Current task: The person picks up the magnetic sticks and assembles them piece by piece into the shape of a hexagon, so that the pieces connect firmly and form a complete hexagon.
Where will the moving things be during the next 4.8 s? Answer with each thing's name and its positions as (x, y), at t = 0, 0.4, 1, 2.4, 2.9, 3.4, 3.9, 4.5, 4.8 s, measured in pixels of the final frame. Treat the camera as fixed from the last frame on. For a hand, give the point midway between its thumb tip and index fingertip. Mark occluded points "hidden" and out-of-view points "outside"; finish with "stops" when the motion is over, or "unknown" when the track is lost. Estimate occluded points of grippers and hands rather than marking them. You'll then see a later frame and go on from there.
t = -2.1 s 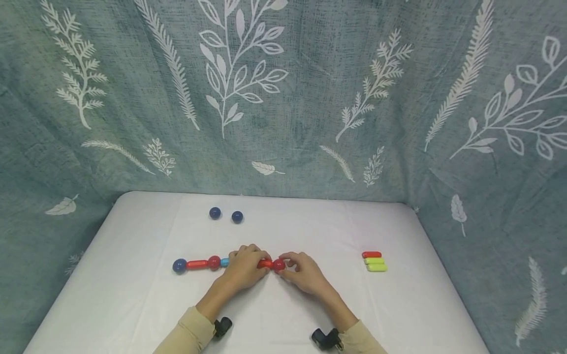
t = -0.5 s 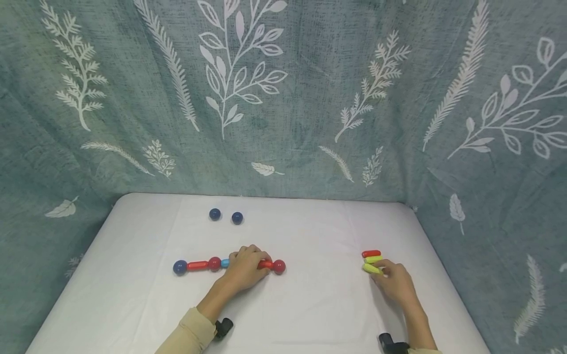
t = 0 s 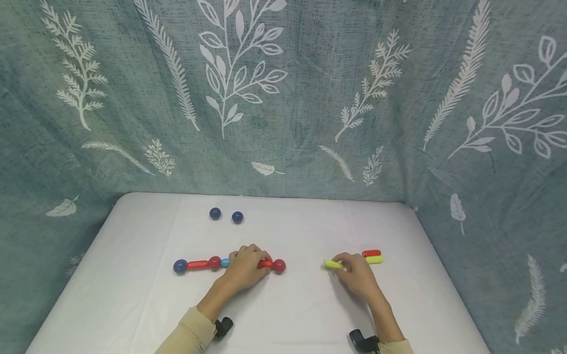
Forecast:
magnetic stick and ball chain: (229, 264) (228, 263) (228, 263) (218, 264) (208, 266) (207, 266) (213, 266) (218, 266) (218, 266)
yellow magnetic stick: (334, 265) (310, 265) (295, 267) (275, 264) (275, 264) (275, 265) (275, 266) (281, 265) (282, 266)
blue magnetic ball: (237, 217) (237, 217) (237, 217) (237, 217) (237, 217) (239, 218) (272, 228) (300, 263) (297, 266)
left hand: (277, 262) (277, 262) (277, 262) (267, 262) (257, 262) (257, 262) (269, 264) (273, 263) (274, 263)
right hand: (338, 263) (315, 262) (301, 265) (264, 222) (247, 212) (247, 216) (278, 226) (304, 261) (301, 263)

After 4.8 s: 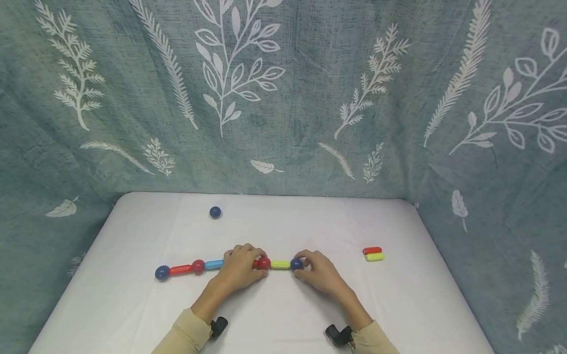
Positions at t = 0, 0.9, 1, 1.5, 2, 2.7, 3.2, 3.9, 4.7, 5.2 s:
magnetic stick and ball chain: (218, 265) (223, 261) (223, 259) (221, 253) (213, 259) (217, 269) (218, 272) (219, 277) (213, 283) (214, 288)
yellow magnetic stick: (281, 265) (277, 255) (275, 252) (271, 243) (259, 238) (255, 240) (256, 242) (257, 241) (248, 247) (245, 249)
blue magnetic ball: (297, 265) (294, 253) (293, 251) (288, 242) (276, 235) (272, 235) (272, 236) (272, 236) (263, 245) (261, 246)
left hand: (274, 261) (189, 269) (188, 271) (198, 288) (214, 309) (242, 316) (244, 296) (255, 244) (242, 245) (239, 248)
right hand: (301, 262) (298, 251) (297, 248) (292, 240) (281, 232) (278, 232) (278, 233) (277, 234) (269, 242) (268, 244)

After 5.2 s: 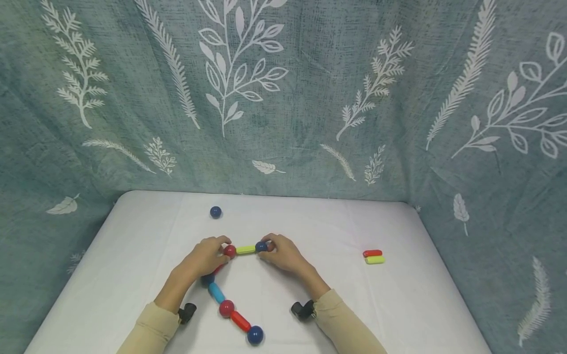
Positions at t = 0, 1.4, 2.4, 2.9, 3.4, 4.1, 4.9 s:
yellow magnetic stick: (375, 260) (375, 260) (375, 259) (374, 260) (337, 258) (293, 257) (279, 254)
left hand: (239, 249) (260, 251) stops
right hand: (268, 244) (311, 253) (380, 256) (378, 259) (342, 257) (300, 255) (285, 252)

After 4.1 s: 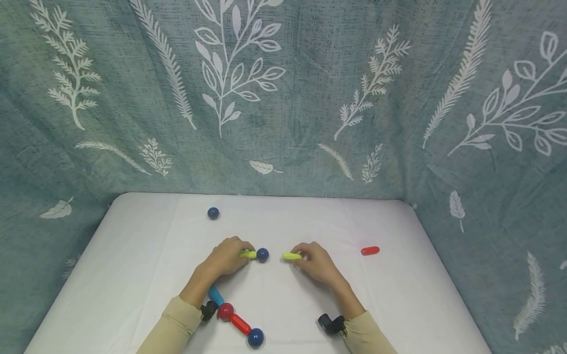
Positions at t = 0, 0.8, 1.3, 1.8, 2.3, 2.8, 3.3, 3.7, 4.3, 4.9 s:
magnetic stick and ball chain: (216, 295) (215, 295) (215, 295) (206, 304) (203, 308) stops
yellow magnetic stick: (249, 255) (248, 254) (248, 255) (235, 258) stops
blue magnetic ball: (262, 255) (262, 255) (261, 254) (248, 256) stops
yellow magnetic stick: (292, 257) (278, 254) (277, 254) (264, 255) (258, 253) (256, 253) (254, 252) (259, 253) stops
blue magnetic ball: (213, 213) (213, 213) (213, 213) (213, 213) (213, 213) (212, 213) (219, 208) (255, 219) (279, 252) (276, 254)
left hand: (259, 252) (259, 252) (258, 252) (246, 255) (249, 252) stops
right hand: (299, 255) (284, 252) (282, 250) (267, 231) (243, 212) (224, 207) (229, 206) (261, 218) (286, 247) (282, 251)

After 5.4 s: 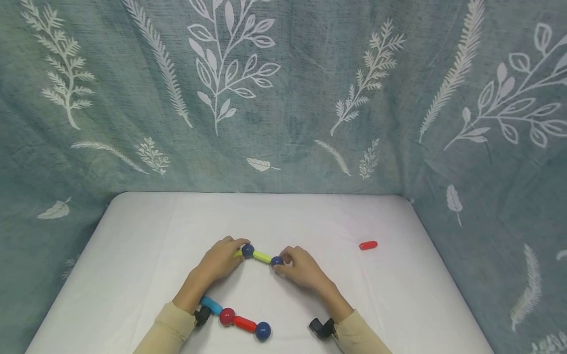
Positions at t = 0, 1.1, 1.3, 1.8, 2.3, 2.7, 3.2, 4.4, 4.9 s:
magnetic stick and ball chain: (212, 305) (219, 305) (222, 304) (225, 305) (226, 306) (226, 306) (225, 306) (226, 305) (239, 288)
red magnetic stick: (368, 245) (368, 245) (368, 245) (369, 245) (368, 247) (360, 249) (325, 260) (286, 277) (286, 277)
left hand: (254, 246) (270, 249) (276, 253) (278, 257) (278, 258) (278, 258) (278, 258) (277, 254) (278, 308)
right hand: (283, 259) (314, 253) (337, 248) (369, 239) (371, 245) (362, 249) (329, 260) (292, 275) (292, 275)

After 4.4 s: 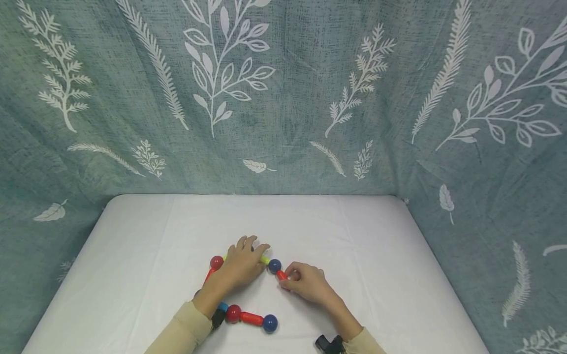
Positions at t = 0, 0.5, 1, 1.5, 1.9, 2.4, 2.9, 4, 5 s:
magnetic stick and ball chain: (223, 306) (236, 288) (237, 287) (240, 282) (240, 281) (242, 281) (241, 281) (278, 259) (287, 250)
yellow magnetic stick: (225, 258) (232, 257) (232, 257) (231, 256) (230, 257) (231, 257) (230, 256) (290, 233) (306, 234)
blue magnetic ball: hidden (247, 251) (247, 251) (246, 250) (245, 250) (246, 251) (246, 250) (303, 242) (318, 244)
yellow magnetic stick: (265, 261) (261, 258) (260, 258) (259, 258) (259, 258) (259, 258) (258, 257) (303, 254) (310, 259)
blue magnetic ball: (275, 265) (275, 265) (274, 266) (272, 267) (271, 267) (272, 266) (271, 269) (305, 271) (304, 272)
left hand: (274, 255) (275, 307) (279, 315) (280, 304) (278, 299) (239, 285) (246, 301) (275, 261) (273, 238)
right hand: (288, 275) (288, 275) (286, 275) (281, 278) (281, 277) (284, 262) (269, 255) (309, 255) (317, 242)

